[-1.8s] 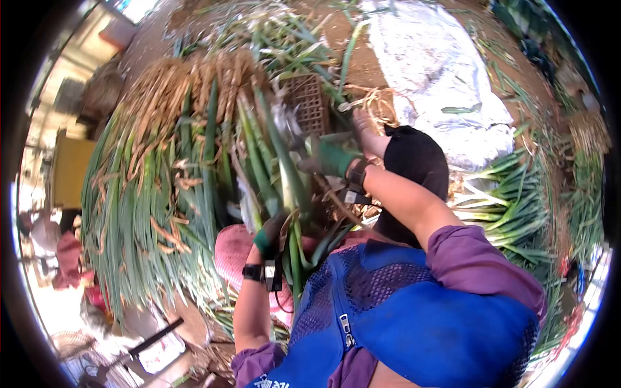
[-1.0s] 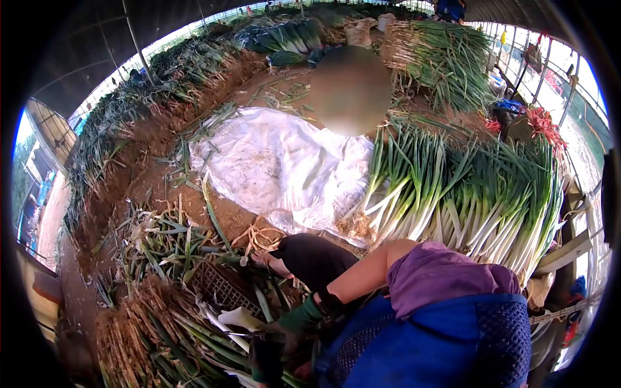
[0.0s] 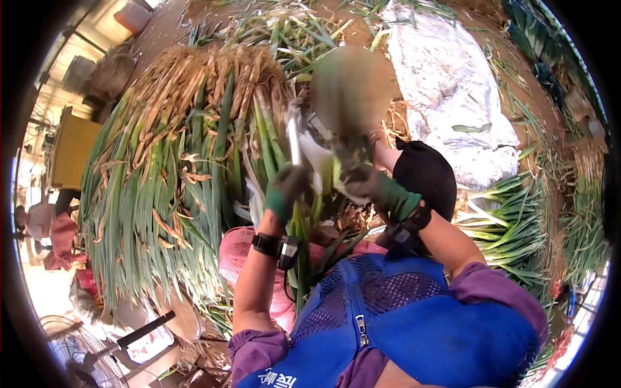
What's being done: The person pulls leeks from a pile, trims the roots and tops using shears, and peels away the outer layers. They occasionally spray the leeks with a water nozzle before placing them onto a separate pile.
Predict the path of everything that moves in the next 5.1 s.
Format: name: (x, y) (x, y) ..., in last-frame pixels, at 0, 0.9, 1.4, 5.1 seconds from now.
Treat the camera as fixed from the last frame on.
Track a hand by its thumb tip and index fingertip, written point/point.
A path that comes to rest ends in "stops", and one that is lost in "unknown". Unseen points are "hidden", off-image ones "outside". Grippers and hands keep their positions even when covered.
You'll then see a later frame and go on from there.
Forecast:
black spray nozzle with hose: (342, 157) (344, 163) (337, 169) (398, 160)
bunch of white-stemmed leeks: (297, 179) (297, 191) (297, 191) (260, 189)
left hand: (300, 169)/(302, 169) (269, 212)/(270, 200) (285, 164)/(278, 160) (267, 223)/(264, 219)
right hand: (350, 191)/(346, 178) (346, 185)/(347, 173) (339, 190)/(344, 177) (394, 182)/(382, 186)

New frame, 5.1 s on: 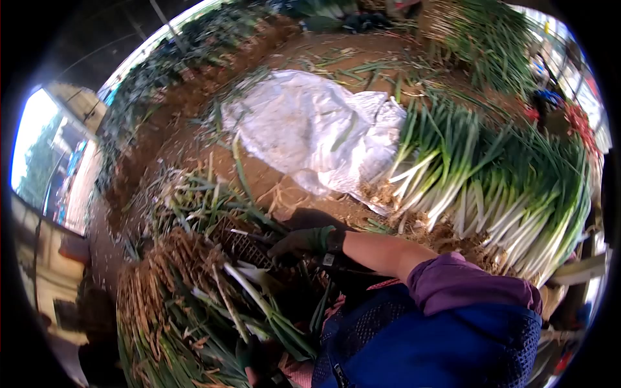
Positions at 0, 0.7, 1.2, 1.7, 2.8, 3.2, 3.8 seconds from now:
black spray nozzle with hose: (264, 240) (254, 246) (241, 160) (235, 123) (266, 107) (260, 104) (256, 102)
bunch of white-stemmed leeks: (238, 320) (236, 336) (232, 329) stops
left hand: (253, 336)/(252, 335) (251, 344)/(249, 345) stops
right hand: (273, 253)/(274, 261) (260, 239)/(262, 245) (234, 162)/(245, 170) (226, 128)/(235, 135) (254, 108)/(259, 111) (248, 106)/(255, 111) (245, 104)/(248, 109)

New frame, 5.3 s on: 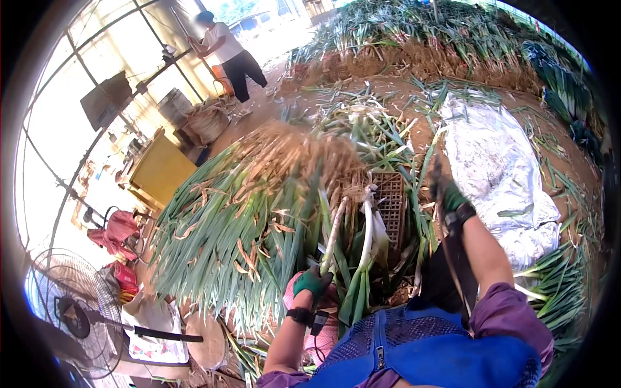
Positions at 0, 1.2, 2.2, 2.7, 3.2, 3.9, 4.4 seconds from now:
black spray nozzle with hose: (436, 177) (388, 261) (382, 232) (386, 224) (382, 218) (388, 217) (393, 234)
bunch of white-stemmed leeks: (330, 250) (365, 241) (368, 252) (372, 242) (369, 237) (369, 240) (367, 231)
left hand: (330, 276)/(319, 274) (365, 253)/(361, 254) (370, 272)/(363, 269) (364, 258)/(358, 261) (363, 242)/(353, 242) (337, 201)/(340, 198) (364, 219)/(360, 222)
right hand: (433, 174)/(427, 180) (396, 286)/(397, 276) (382, 247)/(387, 248) (383, 240)/(388, 233) (382, 232)/(388, 225) (385, 233)/(392, 226) (393, 248)/(393, 244)

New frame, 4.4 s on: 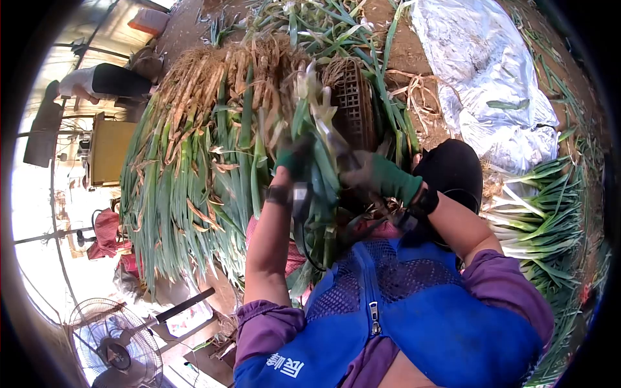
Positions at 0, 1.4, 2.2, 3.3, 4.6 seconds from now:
black spray nozzle with hose: (344, 157) (313, 96) (346, 89) hidden hidden
bunch of white-stemmed leeks: (315, 150) (301, 148) (301, 154) (315, 142) (273, 149)
left hand: (307, 136)/(306, 138) (296, 150)/(305, 141) (272, 156)/(272, 153) (315, 148)/(320, 144) (264, 164)/(279, 154)
right hand: (346, 180)/(349, 169) (312, 121)/(323, 117) (343, 113)/(359, 113) (320, 153)/(321, 149) (265, 105)/(254, 109)

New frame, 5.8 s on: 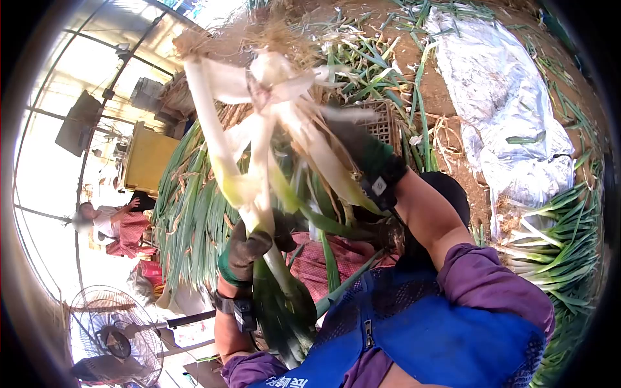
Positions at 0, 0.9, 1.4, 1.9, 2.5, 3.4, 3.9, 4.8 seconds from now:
bunch of white-stemmed leeks: (254, 209) (249, 227) (230, 251) (250, 243) (273, 233) (191, 165) (153, 160) (231, 207)
loose outer leek leaves: (335, 170) (331, 164) (294, 166) (345, 130) (423, 112) (340, 93) hidden hidden
left hand: (265, 231)/(275, 216) (264, 265)/(273, 243) (242, 278)/(251, 259) (272, 276)/(281, 248) (280, 252)/(287, 239) (146, 139)/(155, 120) (127, 160)/(119, 134) (151, 192)/(167, 154)
right hand: (313, 119)/(293, 116) (330, 116)/(319, 108) (270, 107)/(261, 92) (323, 70)/(315, 66) (445, 95)/(443, 88) (285, 81)/(272, 74) (346, 239)/(349, 223) (330, 221)/(316, 212)

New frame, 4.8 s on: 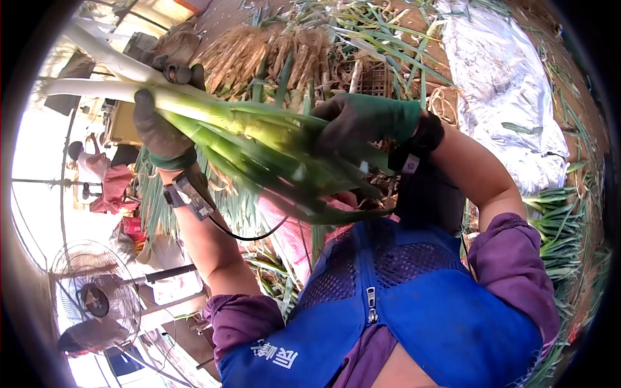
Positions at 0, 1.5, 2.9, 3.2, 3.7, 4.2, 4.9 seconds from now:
black spray nozzle with hose: hidden hidden hidden hidden (393, 116) (375, 143) (374, 138)
bunch of white-stemmed leeks: (218, 116) (591, 179) hidden hidden hidden hidden hidden
thin unpeeled leek: (355, 78) (355, 78) (343, 125) (346, 125) (343, 130) (344, 137) (141, 50)
left hand: (139, 95)/(162, 64) (435, 78)/(435, 58) (339, 140)/(332, 133) (343, 150)/(337, 145) (343, 156)/(336, 152) (345, 162)/(335, 156) (158, 58)/(153, 45)
right hand: (319, 144)/(306, 138) (587, 185)/(593, 185) (427, 114)/(428, 113) (393, 199)/(391, 197) (394, 156)/(389, 152) (385, 180)/(386, 161) (375, 168)/(391, 145)

